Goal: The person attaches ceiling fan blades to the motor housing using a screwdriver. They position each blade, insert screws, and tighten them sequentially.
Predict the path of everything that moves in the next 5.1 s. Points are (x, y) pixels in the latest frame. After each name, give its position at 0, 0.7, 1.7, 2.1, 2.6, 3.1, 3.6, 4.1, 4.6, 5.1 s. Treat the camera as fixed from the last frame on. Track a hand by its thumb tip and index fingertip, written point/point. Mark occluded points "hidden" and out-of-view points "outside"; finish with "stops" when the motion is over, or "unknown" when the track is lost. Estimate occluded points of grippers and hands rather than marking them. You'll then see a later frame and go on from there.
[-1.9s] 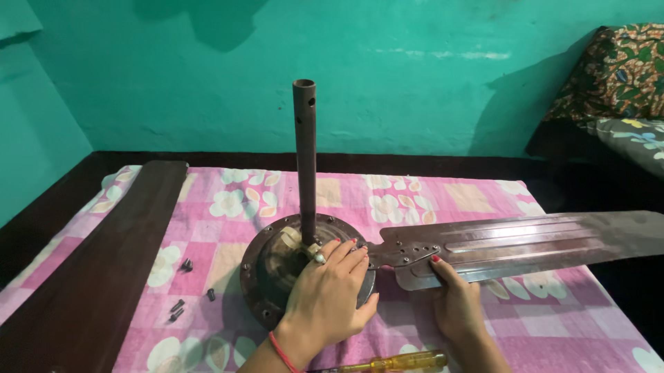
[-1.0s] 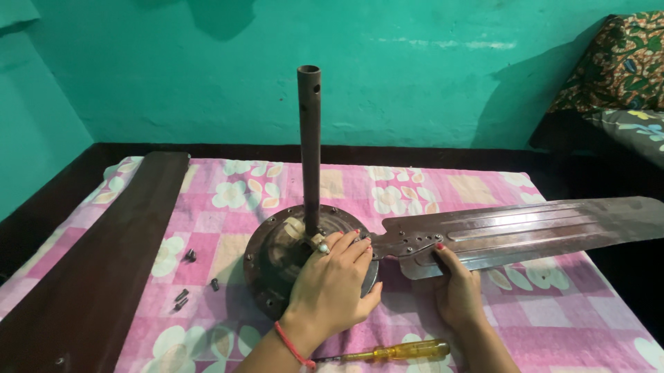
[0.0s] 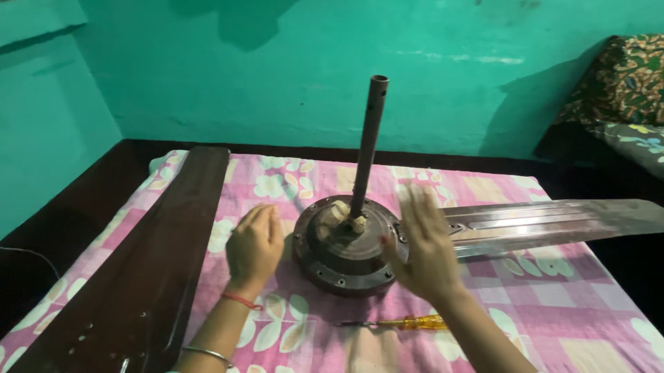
yellow-handled screwdriver: (409, 323) (409, 323) (409, 323) (409, 323) (424, 324) (423, 322) (424, 322) (434, 321) (422, 292) (393, 164)
left hand: (273, 212)/(274, 210) (219, 225)/(226, 222) (325, 254)/(315, 259) (398, 339)/(401, 329) (396, 334)/(391, 327) (394, 331)/(394, 322) (401, 336)/(398, 322) (420, 340)/(418, 317) (412, 305)/(411, 302) (409, 170)/(393, 113)
right hand: (385, 236)/(403, 192) (256, 260)/(262, 263) (356, 252)/(351, 241) (428, 242)/(426, 230) (414, 238)/(408, 228) (411, 240)/(405, 229) stops

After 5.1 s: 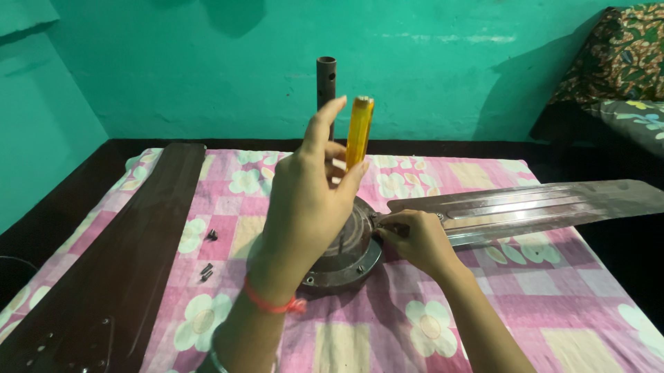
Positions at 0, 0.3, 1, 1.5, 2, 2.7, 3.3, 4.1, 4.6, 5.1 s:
yellow-handled screwdriver: (355, 155) (382, 141) (379, 143) (386, 149) (387, 149) (386, 148) (393, 152) (384, 148) (395, 141) (408, 147)
left hand: (364, 161)/(341, 99) (396, 149)/(383, 83) (385, 158)/(384, 101) (399, 159)/(394, 103) (403, 159)/(393, 105) (400, 160)/(390, 104) (407, 163)/(400, 114) (399, 157)/(388, 110) (408, 155)/(397, 93) (416, 157)/(417, 96)
right hand: (379, 233)/(379, 221) (382, 234)/(381, 224) (381, 233)/(384, 221) (386, 236)/(386, 227) (386, 238)/(391, 229) (384, 237)/(392, 230) (385, 239)/(387, 227) (385, 237)/(396, 231) (380, 233)/(381, 223) (383, 236)/(382, 225)

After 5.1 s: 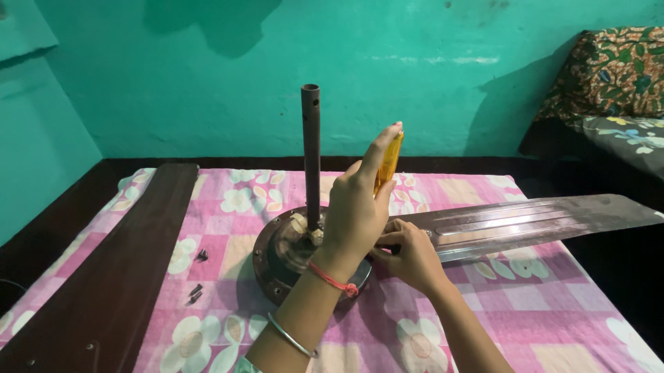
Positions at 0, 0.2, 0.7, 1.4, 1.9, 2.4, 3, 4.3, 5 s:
left hand: (398, 177)/(396, 121) (400, 178)/(391, 124) (392, 178)/(383, 127) (395, 172)/(392, 118) (396, 174)/(391, 121) (394, 175)/(389, 121) (401, 180)/(390, 123) (402, 176)/(388, 127) (405, 174)/(404, 122)

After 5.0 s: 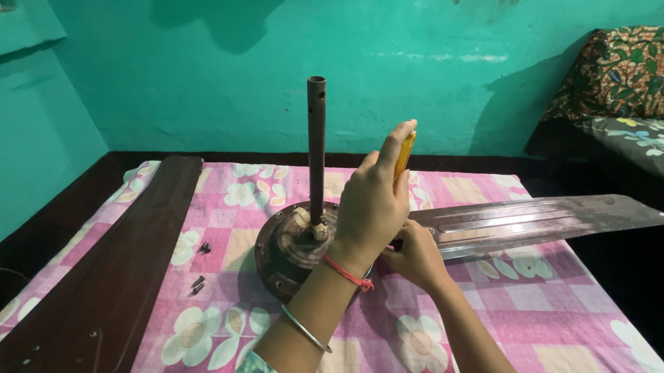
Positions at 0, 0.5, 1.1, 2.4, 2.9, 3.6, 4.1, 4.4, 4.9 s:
yellow-handled screwdriver: (400, 166) (394, 164) (395, 166) (387, 168) (389, 167) (389, 168) (394, 163) (402, 164) (397, 168)
left hand: (411, 169)/(410, 117) (404, 171)/(398, 119) (405, 169)/(403, 119) (406, 178)/(392, 125) (404, 170)/(398, 119) (400, 175)/(393, 121) (401, 174)/(399, 121) (410, 173)/(411, 116) (410, 174)/(401, 121)
right hand: (375, 249)/(376, 234) (373, 250)/(372, 233) (374, 248)/(374, 235) (423, 238)/(423, 231) (421, 236)/(422, 231) stops

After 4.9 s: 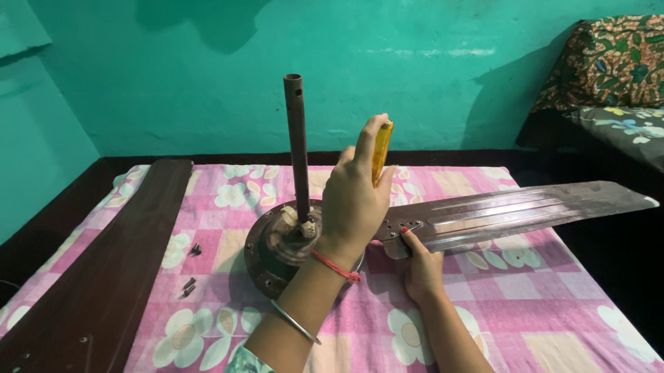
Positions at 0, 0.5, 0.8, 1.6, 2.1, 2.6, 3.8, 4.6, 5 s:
left hand: (391, 168)/(379, 117) (387, 168)/(378, 118) (386, 163)/(377, 115) (383, 154)/(375, 105) (381, 159)/(370, 107) stops

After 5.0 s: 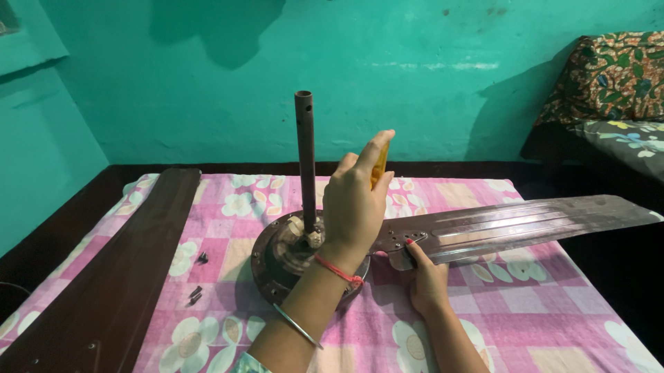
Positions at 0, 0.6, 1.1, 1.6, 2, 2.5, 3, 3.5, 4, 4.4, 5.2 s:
yellow-handled screwdriver: (379, 171) (387, 170) (395, 170) (392, 164) (385, 168) stops

